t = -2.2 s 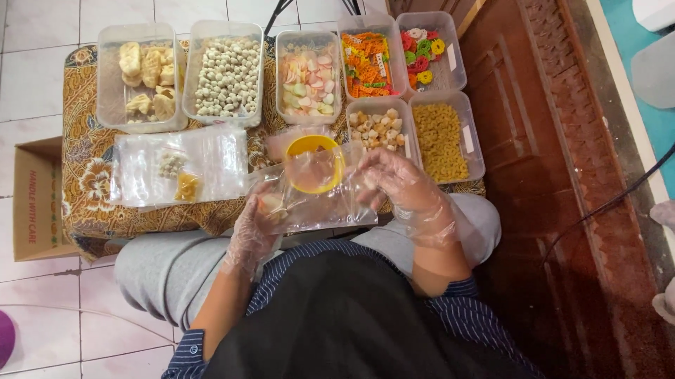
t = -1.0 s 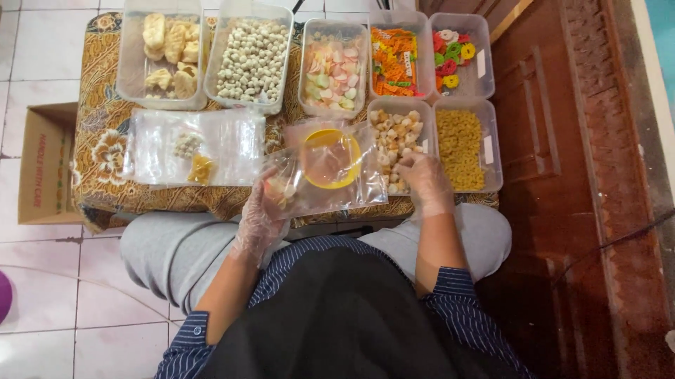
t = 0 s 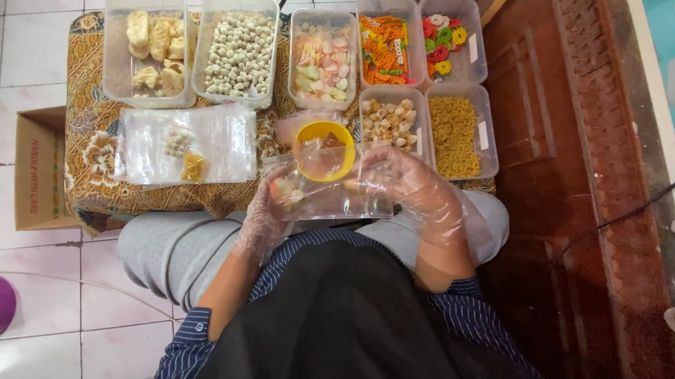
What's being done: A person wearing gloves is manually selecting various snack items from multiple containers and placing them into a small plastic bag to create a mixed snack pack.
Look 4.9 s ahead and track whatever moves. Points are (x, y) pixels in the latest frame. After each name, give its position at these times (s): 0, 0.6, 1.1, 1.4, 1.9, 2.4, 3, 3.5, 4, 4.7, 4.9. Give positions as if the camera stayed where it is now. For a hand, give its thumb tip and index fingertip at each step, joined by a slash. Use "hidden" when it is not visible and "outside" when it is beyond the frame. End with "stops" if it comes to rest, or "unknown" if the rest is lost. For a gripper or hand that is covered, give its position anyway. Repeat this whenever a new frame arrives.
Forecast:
clear plastic zip bag: (327, 187) (315, 166) (323, 174) (324, 178) (312, 172) (316, 165) (326, 180) (312, 159) (313, 160) (320, 170) (324, 174)
small beige puff snack: hidden (382, 142) (389, 156) (371, 175) hidden hidden hidden hidden hidden hidden hidden
small beige puff snack: hidden hidden hidden hidden hidden (379, 133) (381, 175) hidden hidden hidden hidden
small beige puff snack: hidden hidden hidden hidden hidden hidden hidden hidden (385, 144) (379, 165) (373, 170)
left hand: (281, 168)/(286, 162) (256, 166)/(275, 166) (265, 167)/(278, 162) (277, 167)/(284, 162) (253, 173)/(268, 168) (245, 167)/(267, 162) (278, 172)/(283, 160) (262, 164)/(283, 183) (255, 173)/(276, 187) (276, 161)/(283, 166) (282, 162)/(283, 156)
right hand: (376, 179)/(367, 157) (374, 155)/(377, 138) (386, 147)/(380, 137) (377, 169)/(366, 153) (412, 122)/(422, 107) (377, 141)/(375, 131) (377, 162)/(373, 171) (408, 130)/(415, 110) (384, 151)/(380, 145) (372, 172)/(366, 157) (372, 184)/(360, 155)

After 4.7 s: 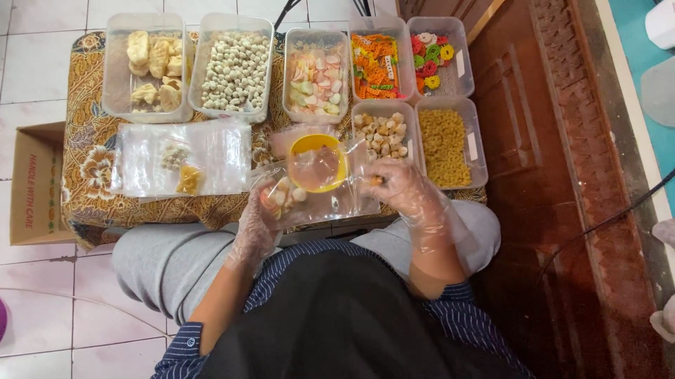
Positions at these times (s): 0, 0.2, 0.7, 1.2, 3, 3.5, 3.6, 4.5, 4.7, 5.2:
clear plastic zip bag: (317, 186) (321, 190) (312, 181) (262, 117) (326, 149) (329, 167) (324, 171) (325, 175) (313, 167) (321, 154)
red and orange flower crackers: hidden hidden hidden hidden (432, 75) (389, 163) (386, 167) (314, 195) (302, 185) (305, 166)
left hand: (274, 177)/(282, 182) (280, 179)/(281, 173) (275, 163)/(284, 160) (230, 159)/(252, 149) (282, 151)/(287, 154) (289, 173)/(288, 158) (285, 178)/(280, 160) (280, 176)/(286, 169) (266, 170)/(279, 173) (280, 161)/(295, 164)
right hand: (368, 188)/(362, 173) (368, 199)/(356, 171) (370, 179)/(356, 165) (430, 147)/(433, 137) (432, 77)/(430, 63) (382, 171)/(373, 151) (382, 182)/(372, 151) (370, 171)/(369, 150) (396, 137)/(405, 121) (449, 81)/(458, 71)

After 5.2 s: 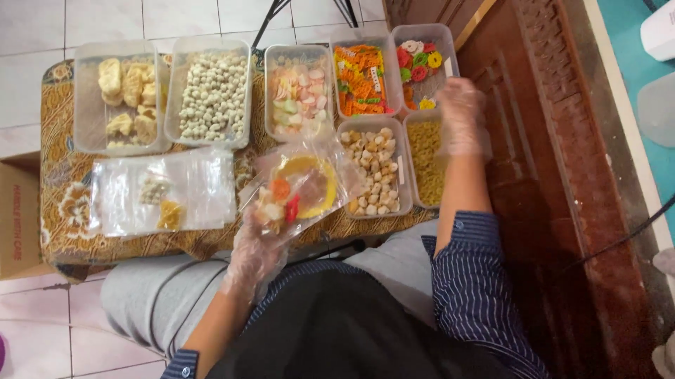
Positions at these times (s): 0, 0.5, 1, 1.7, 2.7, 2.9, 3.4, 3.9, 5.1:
clear plastic zip bag: (302, 184) (305, 171) (300, 169) (312, 177) (298, 192) (299, 210) (299, 214) (294, 208) (289, 212)
red and orange flower crackers: (286, 198) (286, 183) (287, 182) (291, 184) (286, 200) (287, 215) (279, 218) (272, 217) (269, 219)
white flower cracker: hidden hidden hidden (429, 80) (370, 172) (345, 203) (297, 229) (289, 226) (290, 226)
left hand: (259, 197)/(276, 195) (259, 176)/(270, 174) (250, 179)/(258, 173) (254, 184)/(263, 177) (246, 203)/(254, 189) (246, 213)/(254, 198) (246, 214)/(256, 206) (239, 216)/(255, 209) (235, 216)/(248, 205)
right hand: (435, 93)/(443, 82) (412, 89)/(416, 81) (410, 97)/(410, 86) (430, 66)/(429, 69) (364, 182)/(360, 164) (354, 203)/(344, 187) (352, 138)/(359, 129) (352, 102)/(358, 99) (367, 190)/(359, 182)

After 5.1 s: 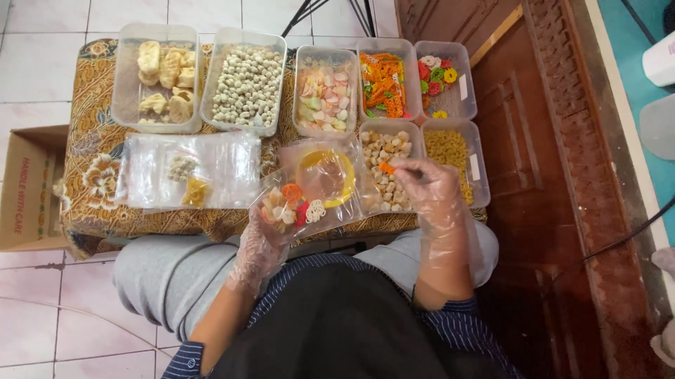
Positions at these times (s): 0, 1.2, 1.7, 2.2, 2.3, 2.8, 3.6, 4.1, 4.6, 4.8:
clear plastic zip bag: (316, 197) (326, 200) (324, 198) (318, 184) (321, 181) (325, 179) (315, 181) (320, 191) (333, 198) (332, 195)
red and orange flower crackers: (296, 202) (308, 209) (304, 204) (301, 191) (298, 190) (305, 185) (305, 187) (302, 200) (314, 207) (315, 205)
white flower cracker: (315, 211) (326, 219) (321, 214) (317, 201) (314, 200) (320, 196) (324, 195) (321, 209) (332, 218) (332, 217)
orange lattice stick cracker: (387, 168) (374, 187) (327, 199) (321, 185) (319, 183) (326, 180) (327, 178) (324, 191) (335, 202) (335, 202)
green lattice stick cracker: hidden hidden hidden hidden hidden (387, 100) (380, 165) (396, 178) (366, 192) (341, 193)
left hand: (267, 194)/(277, 187) (275, 202)/(284, 193) (276, 195)/(288, 193) (270, 181)/(286, 185) (260, 187)/(280, 185) (265, 185)/(287, 180) (276, 166)/(289, 168) (270, 184)/(282, 179) (274, 200)/(289, 192) (282, 195)/(291, 191)
right hand: (396, 178)/(391, 169) (387, 189)/(385, 178) (397, 163)/(398, 159) (382, 100)/(378, 80) (380, 98)/(368, 77) (384, 94)/(385, 88) (390, 167)/(395, 157) (410, 183)/(413, 177) (377, 194)/(389, 192) (371, 183)/(390, 188)

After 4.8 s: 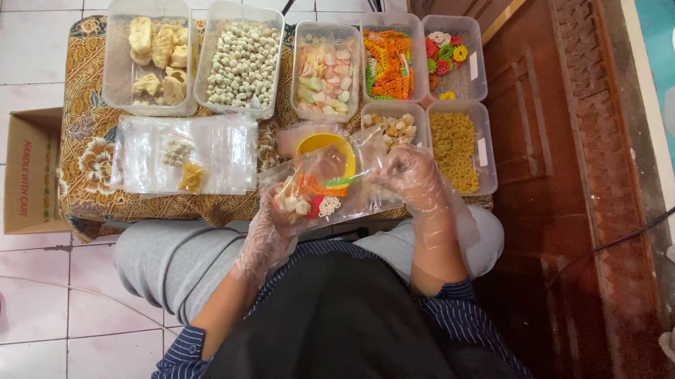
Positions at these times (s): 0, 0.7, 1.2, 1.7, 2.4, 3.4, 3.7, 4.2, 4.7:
clear plastic zip bag: (329, 185) (316, 168) (319, 160) (315, 160) (311, 175) (331, 190) (331, 197) (209, 156) (125, 168)
red and orange flower crackers: (312, 195) (292, 176) (298, 168) (292, 169) (294, 185) (306, 200) (309, 203) (194, 182) (142, 192)
white flower cracker: (329, 206) (310, 188) (315, 179) (311, 180) (313, 198) (325, 212) (328, 215) (220, 186) hidden
orange lattice stick cracker: (332, 192) (314, 174) (318, 165) (313, 167) (315, 184) (327, 199) (330, 202) (212, 173) (153, 175)
green lattice stick cracker: (339, 182) (313, 166) (319, 158) (314, 159) (317, 177) (329, 191) (334, 197) (211, 164) (148, 167)
white lattice stick cracker: hidden hidden hidden hidden (393, 159) (372, 178) (333, 189) (242, 176) (141, 162)
left hand: (278, 184)/(288, 180) (257, 167)/(267, 167) (261, 156)/(278, 157) (250, 172)/(270, 161) (254, 176)/(270, 170) (276, 192)/(282, 181) (272, 195)/(288, 191) (148, 185)/(174, 169) (128, 212)/(129, 200)
right hand: (369, 173)/(389, 179) (376, 77)/(371, 63) (374, 69)/(377, 68) (377, 51)/(377, 59) (398, 158)/(394, 155) (381, 178)/(385, 176) (363, 197)/(367, 173) (374, 159)/(373, 155) (308, 168)/(303, 159)

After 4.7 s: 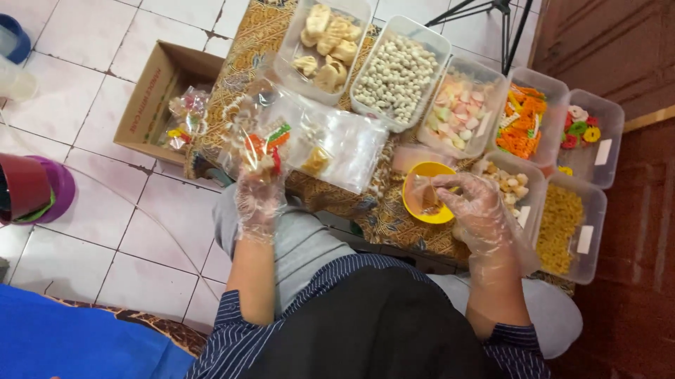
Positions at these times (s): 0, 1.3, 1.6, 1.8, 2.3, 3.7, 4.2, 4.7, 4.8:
clear plastic zip bag: (259, 126) (279, 143) (282, 149) (290, 153) (353, 202) (426, 218) (444, 231) (436, 224) (435, 225)
red and orange flower crackers: (264, 153) (267, 160) (271, 166) (280, 171) (330, 201) (392, 219) (414, 234) (410, 226) (410, 227)
white flower cracker: hidden hidden hidden hidden (345, 219) (402, 240) (425, 253) (424, 240) (424, 241)
orange lattice stick cracker: (278, 141) (284, 154) (289, 160) (297, 168) (349, 208) (409, 231) (433, 244) (422, 222) (421, 222)
green lattice stick cracker: (277, 133) (285, 147) (288, 154) (298, 161) (354, 203) (415, 226) (440, 240) (432, 232) hidden
white lattice stick cracker: (274, 126) (282, 141) (285, 148) (295, 156) (354, 196) (419, 220) (445, 234) (436, 219) (433, 219)
large oval beige cracker: hidden (325, 64) (336, 66) (379, 123) (441, 180) (541, 247) (500, 235) (484, 228) (463, 226)
left hand: (248, 165)/(249, 154) (247, 175)/(265, 152) (279, 177)/(268, 164) (277, 184)/(270, 166) (303, 206)/(309, 189) (371, 215)/(371, 195) (394, 224)/(394, 204) (386, 218)/(389, 212) (386, 221)/(389, 212)
right hand: (436, 191)/(434, 181) (322, 21)/(317, 28) (349, 65)/(359, 46) (388, 132)/(397, 113) (452, 189)/(468, 170) (564, 252)/(566, 235) (520, 238)/(526, 230) (510, 231)/(507, 236) (506, 234)/(505, 229)

